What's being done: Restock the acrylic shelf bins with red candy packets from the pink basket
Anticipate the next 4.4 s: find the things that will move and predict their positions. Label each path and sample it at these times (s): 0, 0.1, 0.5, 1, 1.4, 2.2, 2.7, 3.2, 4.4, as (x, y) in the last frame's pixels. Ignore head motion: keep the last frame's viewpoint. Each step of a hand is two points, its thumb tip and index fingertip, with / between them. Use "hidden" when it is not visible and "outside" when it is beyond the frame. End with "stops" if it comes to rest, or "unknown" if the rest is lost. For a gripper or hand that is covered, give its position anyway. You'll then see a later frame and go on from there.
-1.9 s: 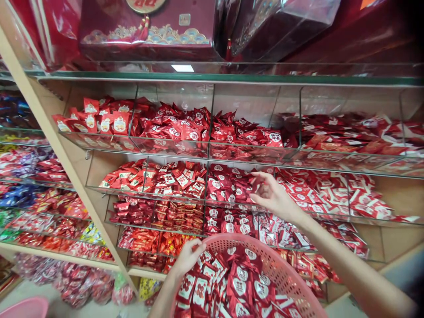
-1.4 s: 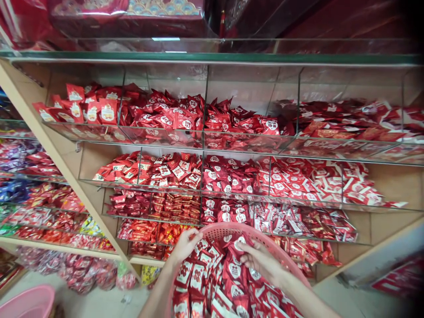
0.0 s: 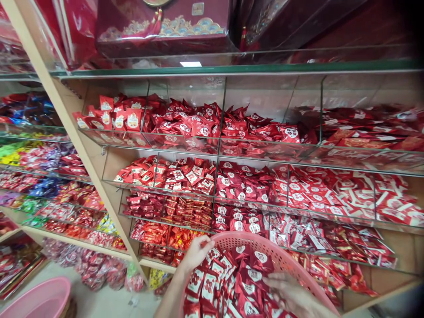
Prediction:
pink plastic basket of candy packets: (250, 284) (250, 284) (252, 285) (255, 283) (251, 272) (254, 288) (254, 290) (255, 292) (254, 298)
red candy packet with white heart label: hidden hidden hidden hidden (237, 175) (221, 242) (220, 242) (219, 241) hidden
right hand: (262, 277)/(269, 279) (262, 278)/(269, 279) (259, 274)/(267, 280) (244, 183)/(246, 182) (234, 176)/(240, 167) (220, 239)/(220, 237) (220, 251)/(221, 236) (214, 235)/(221, 242) (267, 257)/(265, 250)

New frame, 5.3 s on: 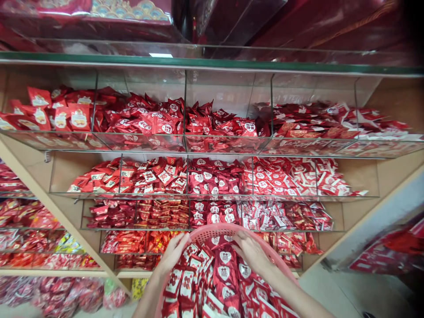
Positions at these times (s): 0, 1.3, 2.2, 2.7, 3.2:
pink plastic basket of candy packets: (229, 278) (222, 269) (230, 275) (229, 275) hidden
red candy packet with white heart label: hidden (217, 176) (195, 240) (195, 237) (195, 233)
right hand: (233, 244)/(231, 241) (212, 184)/(216, 182) (194, 237)/(200, 240) (198, 229)/(201, 237) (200, 226)/(201, 231)

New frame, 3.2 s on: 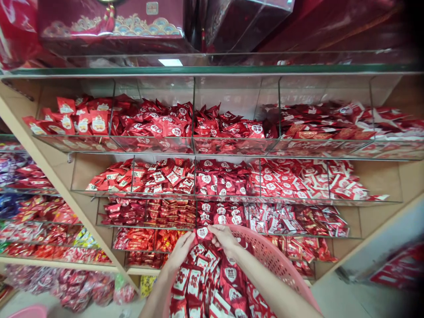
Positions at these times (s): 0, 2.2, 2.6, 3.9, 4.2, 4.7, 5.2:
pink plastic basket of candy packets: hidden (225, 251) (226, 255) (235, 278) (235, 284) stops
red candy packet with white heart label: (203, 232) hidden hidden (201, 235) (198, 229) (200, 234) (198, 241)

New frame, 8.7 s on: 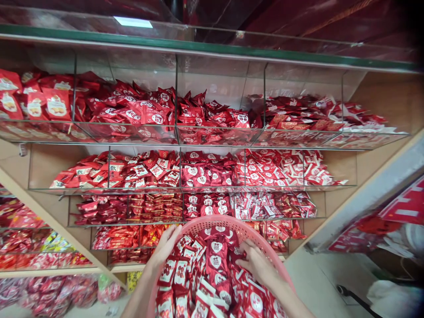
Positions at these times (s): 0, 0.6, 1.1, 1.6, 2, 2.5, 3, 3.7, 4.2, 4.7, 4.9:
pink plastic basket of candy packets: (222, 274) (222, 277) (222, 271) (221, 266) (220, 258) (221, 268) (222, 274) (222, 274) (220, 269) stops
dark red candy packet with white label: hidden hidden hidden (223, 206) (203, 172) (194, 169) (200, 174) stops

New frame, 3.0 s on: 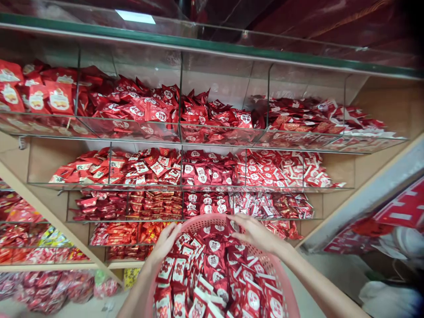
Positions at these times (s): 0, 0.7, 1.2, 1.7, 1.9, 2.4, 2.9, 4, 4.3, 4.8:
pink plastic basket of candy packets: (220, 272) (220, 271) (218, 267) (218, 265) (218, 264) (219, 261) (220, 265) stops
right hand: (233, 234)/(226, 216) (221, 233)/(215, 226) (211, 230)/(205, 231) (207, 231)/(200, 232) (206, 232)/(202, 235) (204, 180)/(196, 178) (200, 183)/(200, 177) (219, 233)/(216, 224) (221, 236)/(215, 225) (222, 233)/(217, 221)

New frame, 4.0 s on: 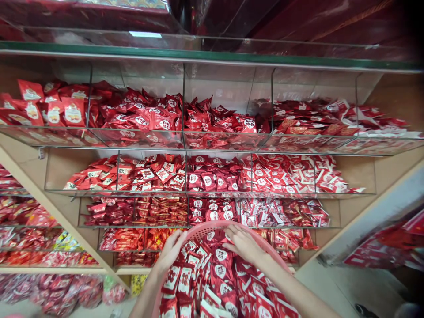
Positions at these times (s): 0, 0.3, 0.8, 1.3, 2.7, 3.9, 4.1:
right hand: (226, 242)/(223, 232) (228, 244)/(222, 232) (229, 241)/(223, 228) (222, 206)/(217, 200) (227, 167)/(225, 170) (257, 254)/(252, 251) (261, 256)/(252, 250)

